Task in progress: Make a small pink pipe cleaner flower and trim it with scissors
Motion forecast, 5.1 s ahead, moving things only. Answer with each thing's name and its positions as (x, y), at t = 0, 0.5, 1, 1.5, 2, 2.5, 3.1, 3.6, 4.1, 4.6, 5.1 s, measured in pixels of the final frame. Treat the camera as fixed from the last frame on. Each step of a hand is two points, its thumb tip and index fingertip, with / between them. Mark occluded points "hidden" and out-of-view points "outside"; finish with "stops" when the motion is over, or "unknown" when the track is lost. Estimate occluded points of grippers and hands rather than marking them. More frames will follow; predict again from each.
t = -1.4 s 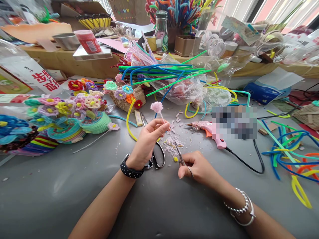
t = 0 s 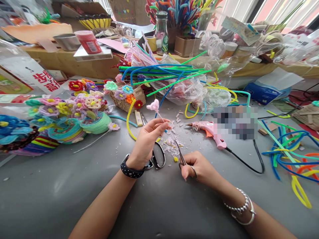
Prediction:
small pink pipe cleaner flower: (154, 106) (183, 115) (188, 125) (173, 115) (150, 106) (115, 92) (188, 141) (165, 121) (162, 131) (152, 123) (177, 120)
small silver scissors: (182, 158) (190, 148) (189, 147) (198, 139) (201, 142) (202, 151) (200, 152) (197, 144) (194, 149) (202, 155) (198, 153)
left hand: (168, 125)/(168, 124) (179, 137)/(185, 140) (185, 148)/(190, 153) (172, 132)/(173, 133) (155, 121)/(154, 123) (139, 109)/(127, 115) (174, 161)/(176, 159) (169, 149)/(159, 146) (157, 151)/(152, 152) (151, 145)/(144, 147) (168, 136)/(165, 137)
right hand: (180, 172)/(189, 179) (191, 159)/(187, 168) (185, 160)/(187, 166) (187, 149)/(192, 162) (184, 148)/(197, 155) (186, 158)/(200, 159) (189, 154)/(201, 158) (191, 148)/(194, 151) (186, 151)/(198, 156) (188, 153)/(203, 166) (185, 152)/(203, 166)

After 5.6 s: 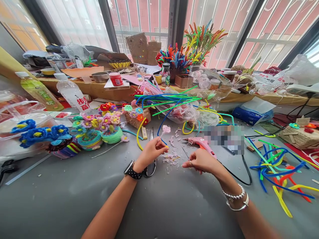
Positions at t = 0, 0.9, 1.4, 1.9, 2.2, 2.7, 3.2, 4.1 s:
small pink pipe cleaner flower: (166, 129) (157, 126) (162, 127) (154, 124) (151, 124) (163, 128) stops
small silver scissors: (188, 157) (178, 158) (175, 156) (176, 155) (187, 154) (187, 160) stops
tiny yellow pipe cleaner piece: hidden (171, 148) (171, 148) (169, 144) (166, 143) (168, 146) stops
left hand: (169, 149)/(162, 147) (170, 148)/(158, 148) (174, 150)/(162, 149) (169, 145)/(157, 146) (167, 142)/(155, 144) (170, 147)/(158, 148) stops
right hand: (181, 166)/(194, 168) (183, 164)/(179, 178) (176, 163)/(174, 175) (175, 164)/(176, 170) (183, 162)/(190, 166) (190, 165)/(192, 162) (203, 147)/(208, 151) (203, 145)/(209, 142)

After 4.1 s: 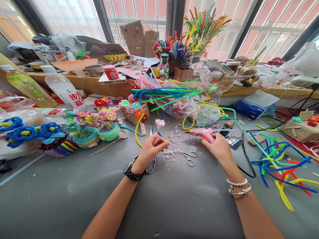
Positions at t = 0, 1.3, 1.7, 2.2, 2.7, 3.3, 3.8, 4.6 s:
small pink pipe cleaner flower: (160, 123) (178, 109) (178, 110) (151, 119) (144, 121) (133, 130) (123, 121) (165, 112)
pink hot glue gun: (206, 134) (217, 123) (218, 122) (223, 122) (228, 121) stops
tiny yellow pipe cleaner piece: (166, 141) (180, 126) hidden hidden hidden hidden hidden hidden
left hand: (170, 143)/(157, 144) (183, 128)/(173, 131) (185, 130)/(173, 133) (150, 134)/(142, 139) (144, 136)/(136, 140) (129, 144)/(121, 148) (132, 137)/(119, 145) (175, 131)/(164, 136)
right hand: (203, 140)/(209, 138) (210, 133)/(221, 129) (212, 132)/(222, 128) unknown

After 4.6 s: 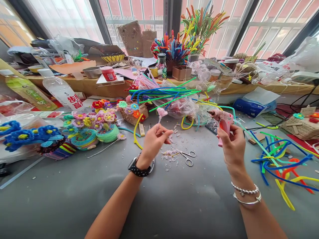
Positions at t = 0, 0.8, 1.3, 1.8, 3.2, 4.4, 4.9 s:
small pink pipe cleaner flower: (161, 112) (102, 123) (92, 124) (99, 134) (165, 133) (169, 136) (169, 136)
pink hot glue gun: (224, 119) (227, 120) (226, 119) (226, 120) (209, 127) (205, 129) (205, 129)
left hand: (172, 131)/(161, 136) (121, 137)/(109, 148) (114, 141)/(95, 152) (107, 147)/(96, 162) (160, 140)/(164, 139) (164, 141)/(164, 150) (164, 142)/(164, 151)
right hand: (218, 129)/(224, 127) (222, 127)/(226, 127) (221, 127)/(226, 127) (218, 130)/(228, 127) (201, 138)/(215, 129) (201, 139)/(213, 131) (202, 139)/(213, 130)

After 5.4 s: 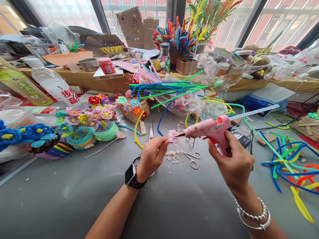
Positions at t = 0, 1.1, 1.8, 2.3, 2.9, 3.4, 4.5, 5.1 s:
small pink pipe cleaner flower: (172, 136) (172, 135) (173, 135) (173, 135) (173, 134) (174, 135) (125, 120) (128, 121)
left hand: (167, 142)/(169, 151) (167, 143)/(170, 149) (168, 143)/(171, 144) (168, 142)/(170, 143) (168, 142)/(170, 145) (169, 142)/(171, 145) (133, 128)/(130, 133) (135, 129)/(133, 135)
right hand: (211, 141)/(221, 131) (210, 142)/(221, 131) (212, 141)/(223, 130) (212, 141)/(222, 129) (212, 142)/(224, 128) (211, 141)/(225, 129) (216, 139)/(209, 129) (219, 138)/(214, 130)

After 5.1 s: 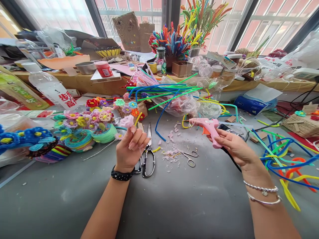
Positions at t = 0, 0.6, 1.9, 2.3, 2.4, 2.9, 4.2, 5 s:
small pink pipe cleaner flower: (127, 122) (128, 124) hidden (74, 139) (82, 136) (74, 136) (160, 120) (160, 128)
pink hot glue gun: (209, 127) (216, 138) stops
left hand: (134, 129)/(132, 135) (138, 132)/(132, 142) unknown
right hand: (214, 136)/(209, 129) (220, 137)/(217, 133) (199, 147)/(197, 149) (187, 140)/(186, 142) (185, 140)/(184, 141) (189, 140)/(184, 140) (185, 140)/(181, 142) (180, 145)/(175, 144)

